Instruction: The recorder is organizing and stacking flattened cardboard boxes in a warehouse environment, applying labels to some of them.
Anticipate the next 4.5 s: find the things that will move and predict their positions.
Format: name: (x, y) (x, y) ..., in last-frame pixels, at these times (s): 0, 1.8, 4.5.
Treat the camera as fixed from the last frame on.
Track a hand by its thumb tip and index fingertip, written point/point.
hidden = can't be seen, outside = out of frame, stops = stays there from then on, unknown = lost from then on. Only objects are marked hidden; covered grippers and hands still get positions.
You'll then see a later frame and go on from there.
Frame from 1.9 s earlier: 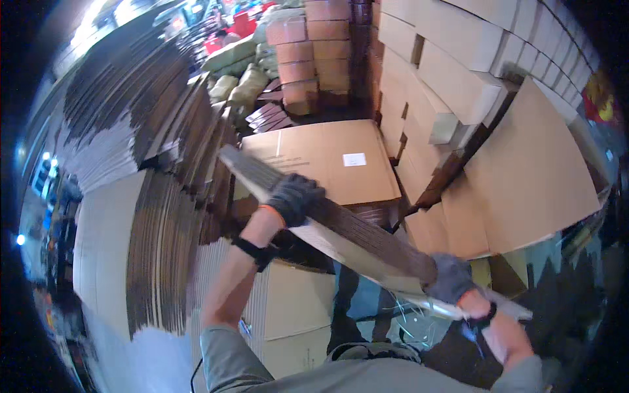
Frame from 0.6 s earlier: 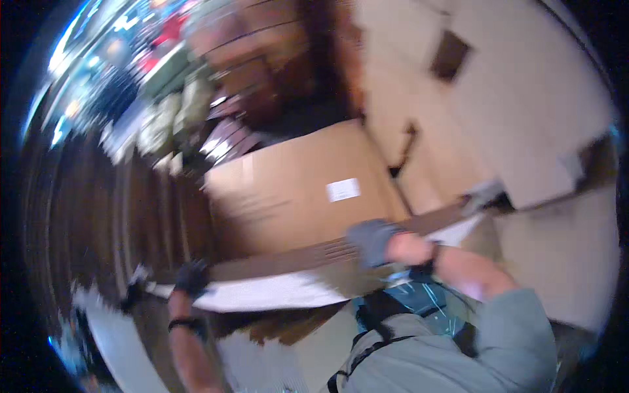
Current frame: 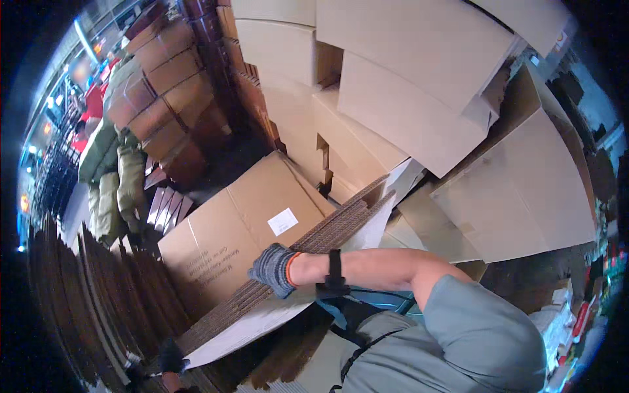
labeled bundle of flattened boxes: (285, 280) (235, 255) (207, 271)
left hand: (192, 356)/(181, 341) (223, 239)/(214, 222) (240, 331)/(239, 329)
right hand: (280, 284)/(266, 274) (366, 261)/(358, 266) (295, 265)/(289, 274)

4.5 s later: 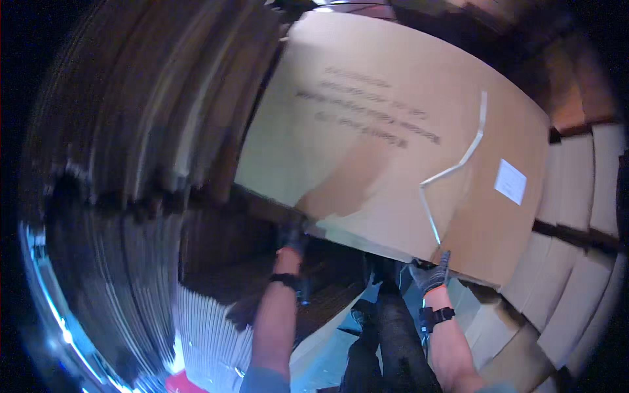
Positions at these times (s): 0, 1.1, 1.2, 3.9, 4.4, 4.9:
labeled bundle of flattened boxes: (393, 147) (413, 147) stops
left hand: (291, 222)/(293, 216) (247, 382)/(232, 381) (247, 382)/(232, 381) (272, 392)/(253, 389) outside outside
right hand: (440, 253)/(419, 246) (241, 368)/(233, 365) (239, 365)/(234, 362) (220, 371)/(207, 369) (236, 363)/(220, 358) outside

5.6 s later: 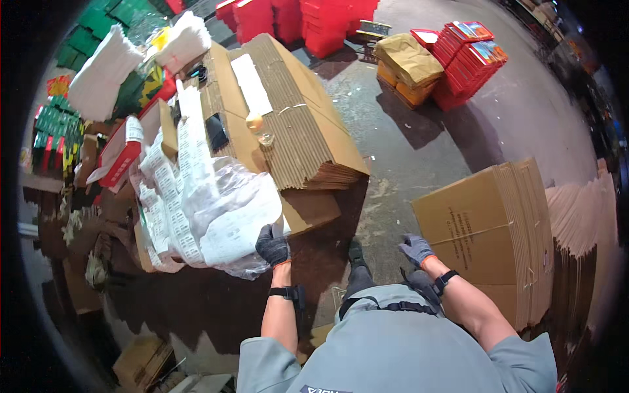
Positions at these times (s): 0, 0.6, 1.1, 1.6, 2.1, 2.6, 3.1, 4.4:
thick bundle of flattened boxes: (477, 241) (477, 241) (477, 241) (477, 241) (488, 250) (490, 253) (471, 302) (419, 275)
label sheet with yellow backing: (243, 226) (242, 233) (241, 217) (413, 223) (468, 262) (489, 250) (546, 253) (500, 256)
left hand: (276, 225)/(275, 226) (288, 232)/(288, 231) (284, 234)/(247, 235) (354, 228)/(353, 220) (449, 259)/(440, 249) (472, 257)/(470, 243) (523, 245)/(519, 240) (476, 252)/(483, 241)
right hand: (400, 246)/(404, 237) (278, 214)/(286, 198) (293, 196)/(293, 192) (437, 226)/(437, 222) (516, 268)/(521, 270) (524, 264)/(526, 268) (507, 287)/(508, 287) (503, 274)/(507, 271)

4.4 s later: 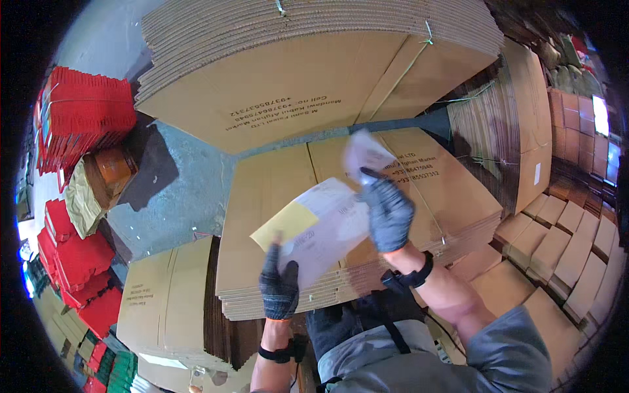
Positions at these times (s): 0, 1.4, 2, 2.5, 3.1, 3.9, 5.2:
label sheet with yellow backing: (313, 229) (199, 255) (201, 250) (202, 249) (196, 248) (188, 271) (194, 270)
white adhesive label: (366, 155) (269, 191) (270, 190) (275, 189) (270, 190) hidden hidden
flattened printed cardboard box: (354, 201) (354, 201) (354, 201) (354, 201) (333, 212) (306, 97) (306, 97)
left hand: (293, 265)/(277, 238) (214, 276)/(201, 271) (218, 273)/(205, 269) (218, 273)/(206, 268) (197, 272)/(188, 265) (186, 312)/(159, 291) (201, 286)/(194, 281)
right hand: (367, 191)/(366, 176) (283, 190)/(294, 185) (283, 189)/(293, 184) (255, 208)/(262, 194) (317, 283)/(315, 247) (218, 242)/(199, 216) (270, 175)/(277, 171)

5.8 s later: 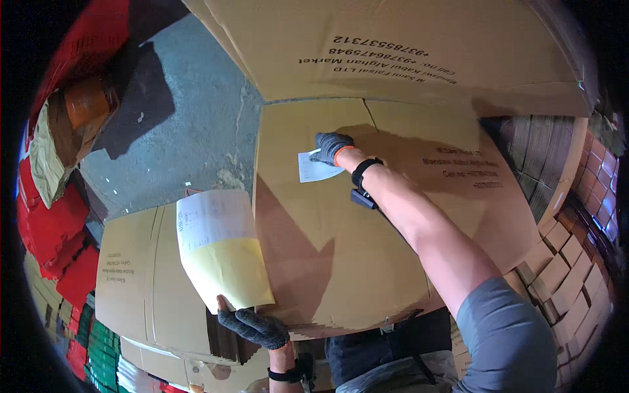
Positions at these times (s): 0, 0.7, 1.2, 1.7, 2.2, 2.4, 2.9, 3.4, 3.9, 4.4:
label sheet with yellow backing: (222, 250) (223, 243) (165, 286) (253, 356) (378, 291) (354, 307) (357, 317) (378, 318) (359, 301) (353, 326)
white adhesive label: (318, 166) (338, 164) (338, 164) hidden hidden hidden hidden hidden hidden hidden
white adhesive label: hidden hidden hidden hidden hidden hidden (346, 244) (319, 241) (344, 229) (320, 161)
flattened printed cardboard box: (383, 216) (383, 216) (431, 218) hidden hidden hidden hidden hidden hidden hidden
left hand: (237, 315)/(219, 300) (235, 295)/(219, 285) (171, 339)/(163, 335) outside (343, 344)/(324, 306) (331, 310)/(327, 298) (333, 304)/(325, 286) (329, 282)/(341, 258) (344, 302)/(336, 285) (330, 349)/(328, 335)
right hand: (312, 160)/(321, 143) (409, 203)/(420, 177) (402, 301)/(405, 272) (371, 285)/(360, 194) (400, 266)/(376, 216) (367, 292)/(382, 216) (376, 270)/(369, 260) (371, 308)/(373, 304) (360, 223)/(360, 198) (328, 158)/(339, 150)

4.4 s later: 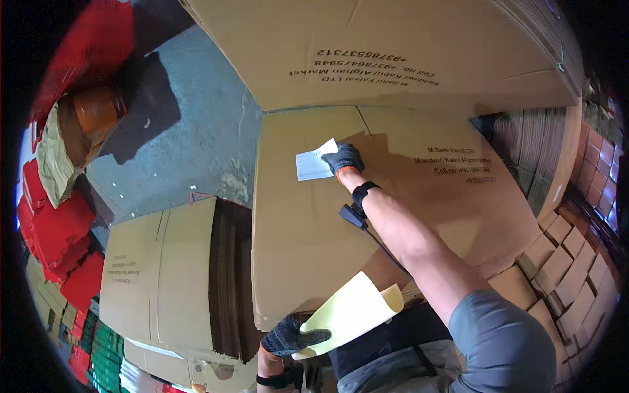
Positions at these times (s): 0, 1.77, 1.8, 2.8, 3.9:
label sheet with yellow backing: (349, 314) (268, 325) (272, 327) (340, 324) (316, 304)
white adhesive label: (316, 162) (345, 154) (345, 154) hidden hidden
white adhesive label: hidden (300, 291) (302, 295) (368, 313) (322, 167)
flattened printed cardboard box: (378, 206) (405, 195) (407, 178) (391, 57) (391, 57)
left hand: (327, 337)/(325, 324) (259, 370)/(242, 321) (260, 375)/(244, 324) (289, 318)/(291, 288) (287, 324)/(290, 325)
right hand: (324, 158)/(334, 151) (408, 266)/(415, 249) (413, 255)/(422, 239) (397, 290)/(396, 279) (327, 168)/(344, 152)

